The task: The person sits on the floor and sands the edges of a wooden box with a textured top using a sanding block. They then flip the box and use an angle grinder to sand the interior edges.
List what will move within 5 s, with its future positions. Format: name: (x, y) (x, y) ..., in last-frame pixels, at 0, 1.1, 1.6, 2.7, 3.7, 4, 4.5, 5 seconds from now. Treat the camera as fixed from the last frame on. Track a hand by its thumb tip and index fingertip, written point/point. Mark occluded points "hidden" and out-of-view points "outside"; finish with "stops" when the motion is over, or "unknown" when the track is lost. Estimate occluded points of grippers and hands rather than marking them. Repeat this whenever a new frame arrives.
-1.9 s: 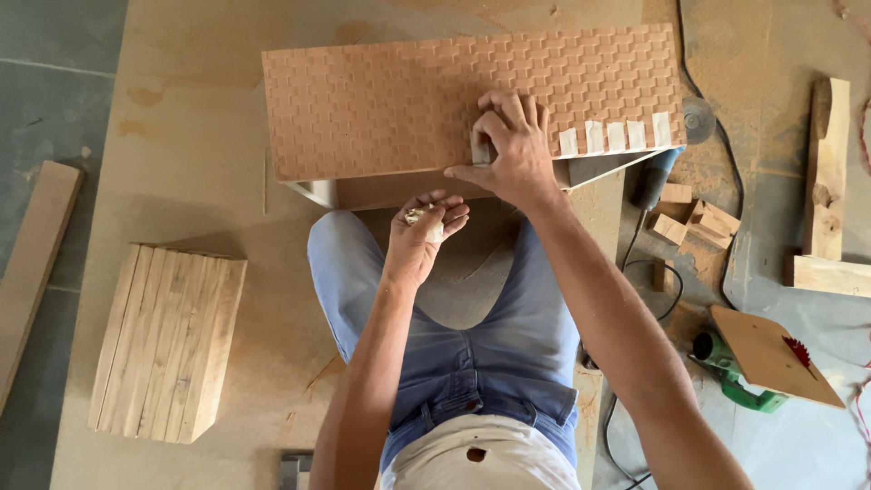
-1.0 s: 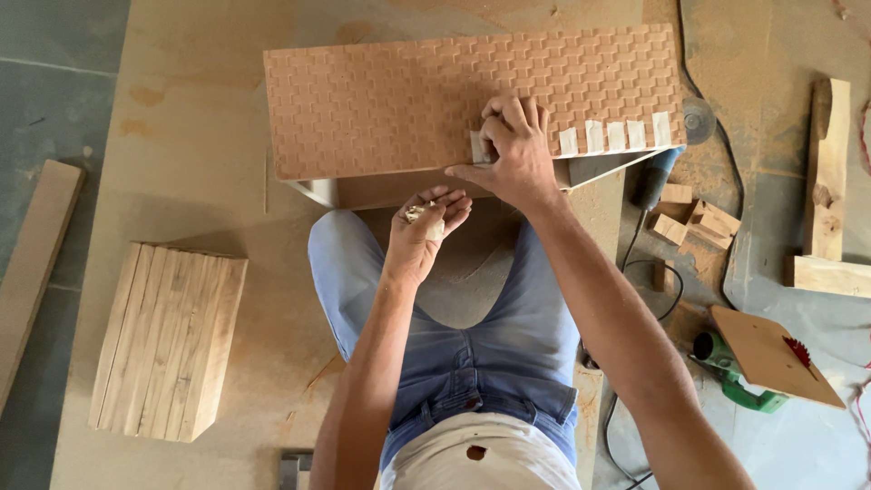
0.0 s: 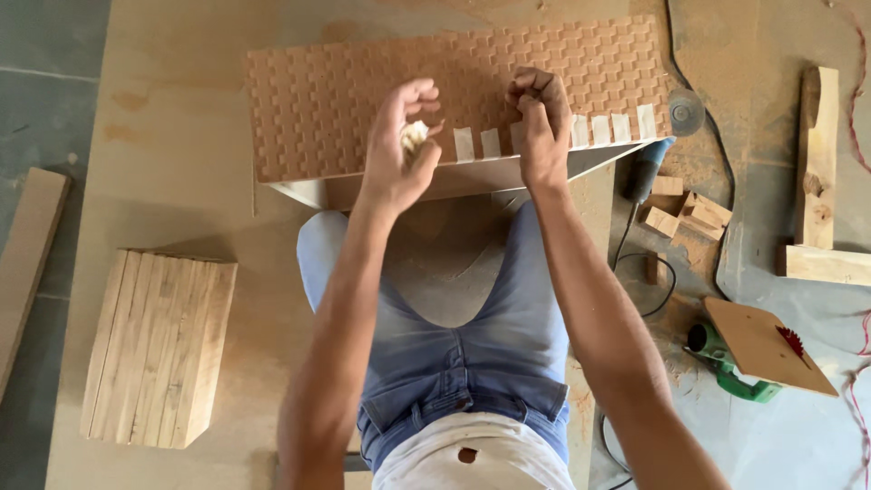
crumpled wad of masking tape: (414, 136) (420, 129) (420, 138) (413, 133) (423, 219) (421, 216) (398, 237) (421, 247)
strip of masking tape: (463, 144) (463, 144) (463, 144) (463, 144) (466, 172) (467, 190) (455, 184) (445, 229)
left hand: (428, 139)/(431, 86) (433, 132)/(433, 83) (436, 144)/(436, 93) (426, 138)/(428, 91) (424, 183)/(436, 193) (421, 177)/(432, 189) (404, 214)/(407, 201) (421, 223)/(434, 213)
right hand: (527, 99)/(518, 86) (477, 134)/(477, 116) (483, 140)/(489, 114) (484, 142)/(488, 115) (477, 152)/(471, 148) (489, 200)/(487, 195) (467, 202)/(462, 193) (466, 233)/(463, 228)

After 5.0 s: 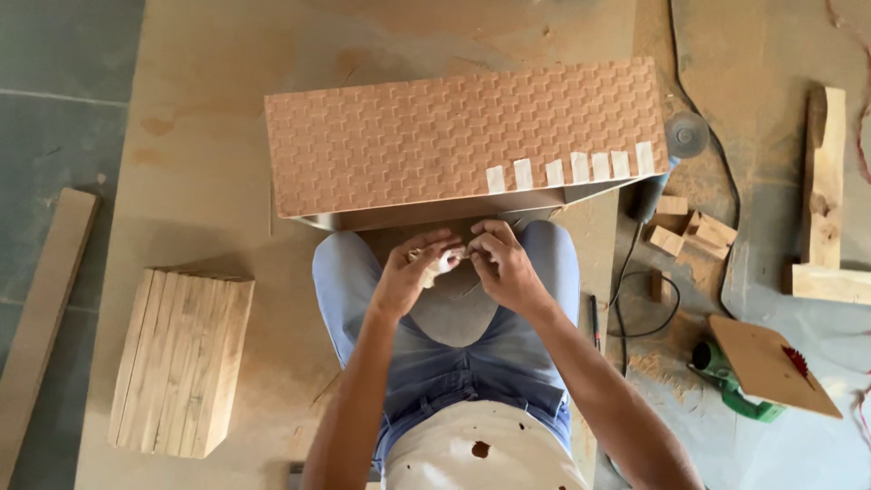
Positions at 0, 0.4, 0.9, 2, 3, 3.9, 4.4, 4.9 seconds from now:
wooden box with woven-textured top: (465, 140) (465, 140) (465, 140) (465, 140) (465, 140) (477, 138) (477, 149) (444, 144)
crumpled wad of masking tape: (433, 268) (435, 264) (432, 235) (439, 254) (429, 252) (429, 235) (400, 238) (360, 235)
strip of masking tape: (495, 180) (495, 180) (495, 180) (496, 187) (496, 199) (483, 217) hidden hidden
left hand: (434, 246)/(446, 236) (445, 237)/(447, 241) (453, 223)/(456, 227) (446, 220)/(455, 229) (432, 215)/(444, 215) (425, 199)/(430, 218) (403, 199)/(405, 214) (362, 201)/(367, 216)
right hand: (476, 256)/(474, 251) (484, 250)/(477, 235) (478, 202)/(501, 154) (508, 173)/(505, 169) (494, 206)/(496, 202) (487, 229)/(486, 222) (555, 180)/(533, 173) (479, 201)/(468, 193)

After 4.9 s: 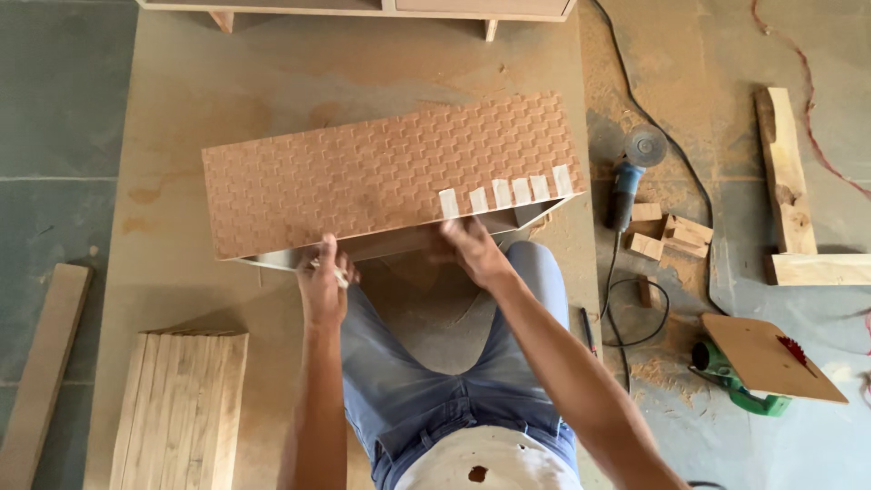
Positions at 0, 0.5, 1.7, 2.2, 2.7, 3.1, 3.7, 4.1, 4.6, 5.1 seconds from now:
crumpled wad of masking tape: (335, 272) (421, 301) hidden hidden (418, 294) (418, 299) (411, 295) (416, 300) (413, 292) (412, 300)
strip of masking tape: (448, 203) (448, 203) (448, 203) (448, 203) (448, 203) (439, 212) (442, 212) (436, 213) (456, 230) (458, 236)
left hand: (333, 240)/(339, 253) (422, 277)/(442, 265) (385, 276)/(410, 239) (394, 271)/(441, 245) (381, 259)/(424, 261) (421, 272)/(422, 256) (406, 261)/(422, 267) (416, 263)/(427, 261) (413, 266)/(418, 255) (412, 278)/(417, 264)
right hand: (445, 225)/(435, 218) (444, 297)/(440, 264) (395, 326)/(368, 278) (411, 306)/(391, 254) (416, 263)/(419, 215) (456, 201)/(446, 192) (451, 191)/(447, 190) (445, 199)/(444, 193) (461, 243)/(460, 237) (466, 266)/(469, 259)

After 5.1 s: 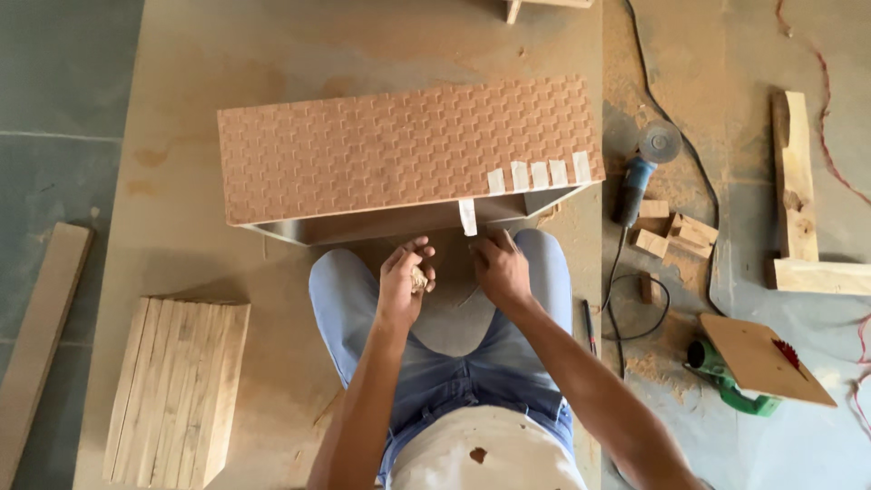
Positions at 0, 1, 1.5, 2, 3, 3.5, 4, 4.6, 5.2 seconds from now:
crumpled wad of masking tape: (418, 279) (421, 275) (434, 266) (439, 261) (448, 252) (444, 252) (442, 248) (446, 251) (436, 253)
strip of masking tape: (468, 216) (458, 213) (450, 261) hidden hidden hidden hidden hidden hidden
strip of masking tape: (495, 181) (495, 181) (495, 181) (495, 181) (495, 181) (493, 183) (493, 180) (494, 184) (495, 199)
left hand: (419, 256)/(424, 243) (416, 244)/(429, 229) (419, 231)/(437, 223) (412, 231)/(464, 209) (446, 232)/(460, 234) (436, 224)/(458, 234) (437, 224)/(458, 233) (440, 225)/(461, 234) (431, 229)/(450, 236)
right hand: (475, 248)/(478, 241) (470, 234)/(475, 219) (459, 273)/(459, 243) (435, 272)/(432, 220) (478, 199)/(502, 166) (477, 199)/(501, 164) (502, 173)/(501, 162) (496, 178)/(497, 171) (499, 219)/(495, 210)

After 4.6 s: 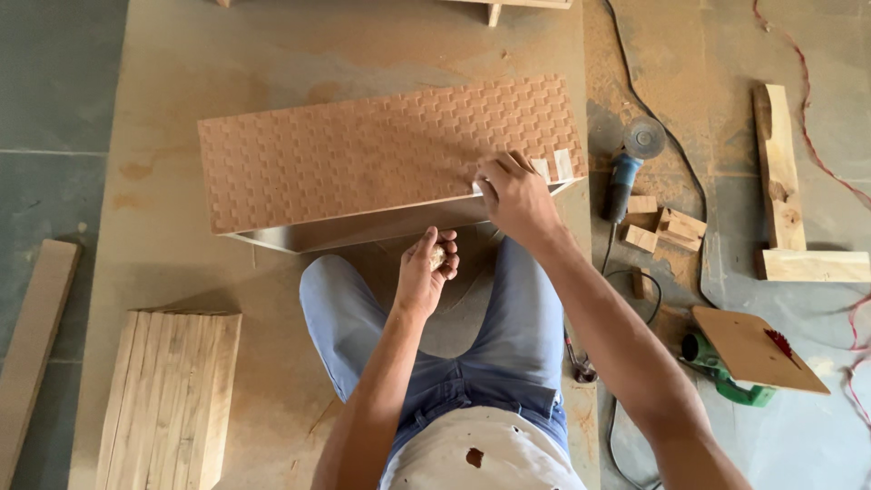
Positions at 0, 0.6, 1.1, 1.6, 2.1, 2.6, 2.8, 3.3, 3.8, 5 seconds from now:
strip of masking tape: (479, 186) (482, 203) (482, 213) (456, 249) hidden hidden hidden hidden hidden hidden
strip of masking tape: (504, 174) (504, 174) (504, 174) (504, 174) (504, 174) (504, 174) (504, 174) (499, 180) (498, 184) (499, 204)
left hand: (430, 230)/(451, 239) (421, 235)/(440, 241) (420, 244)/(436, 242) (448, 241)/(454, 253) (452, 246)/(462, 251) (456, 249)/(462, 251) (455, 248)/(461, 250) (456, 246)/(462, 248) (451, 252)/(462, 242) (443, 245)/(452, 234)
right hand: (482, 181)/(483, 175) (488, 223)/(483, 213) (490, 233)/(491, 228) (483, 237)/(479, 220) (488, 205)/(500, 165) (485, 206)/(497, 168) (484, 209)/(495, 168) (485, 207)/(498, 171) (488, 175)/(490, 170) (491, 244)/(493, 232)

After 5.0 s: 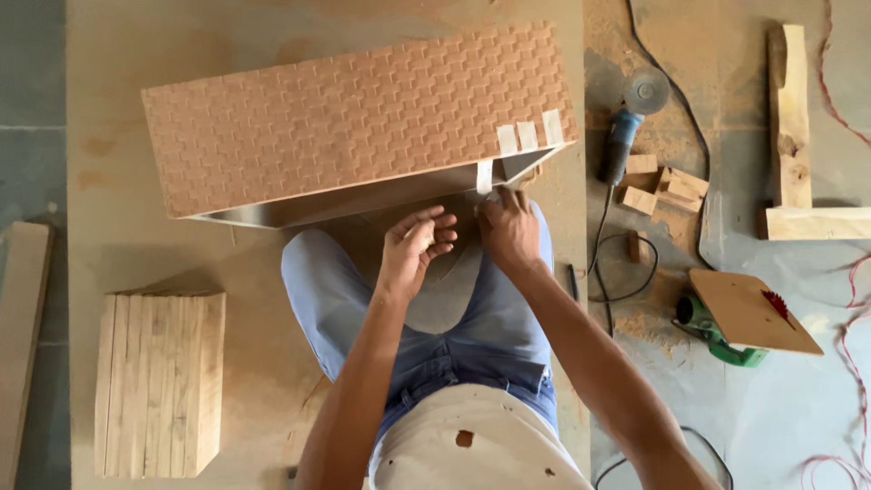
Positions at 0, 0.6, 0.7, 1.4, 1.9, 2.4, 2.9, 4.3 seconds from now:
crumpled wad of masking tape: (422, 237) (424, 232) (424, 230) (431, 224) (445, 234) (433, 225) (450, 222) (450, 225)
strip of masking tape: (485, 177) (487, 166) (485, 168) (441, 228) hidden hidden hidden hidden
left hand: (427, 221)/(438, 207) (426, 217)/(437, 206) (428, 215)/(440, 206) (425, 200)/(443, 201) (421, 203)/(464, 182) (406, 201)/(445, 202) (453, 191)/(453, 208) (453, 198)/(453, 214)
right hand: (479, 216)/(481, 204) (485, 164)/(490, 173) (481, 164)/(485, 170) (452, 240)/(445, 218) (450, 234)/(446, 184) (431, 224)/(448, 157) (559, 106)/(555, 99) (540, 128)/(539, 92)

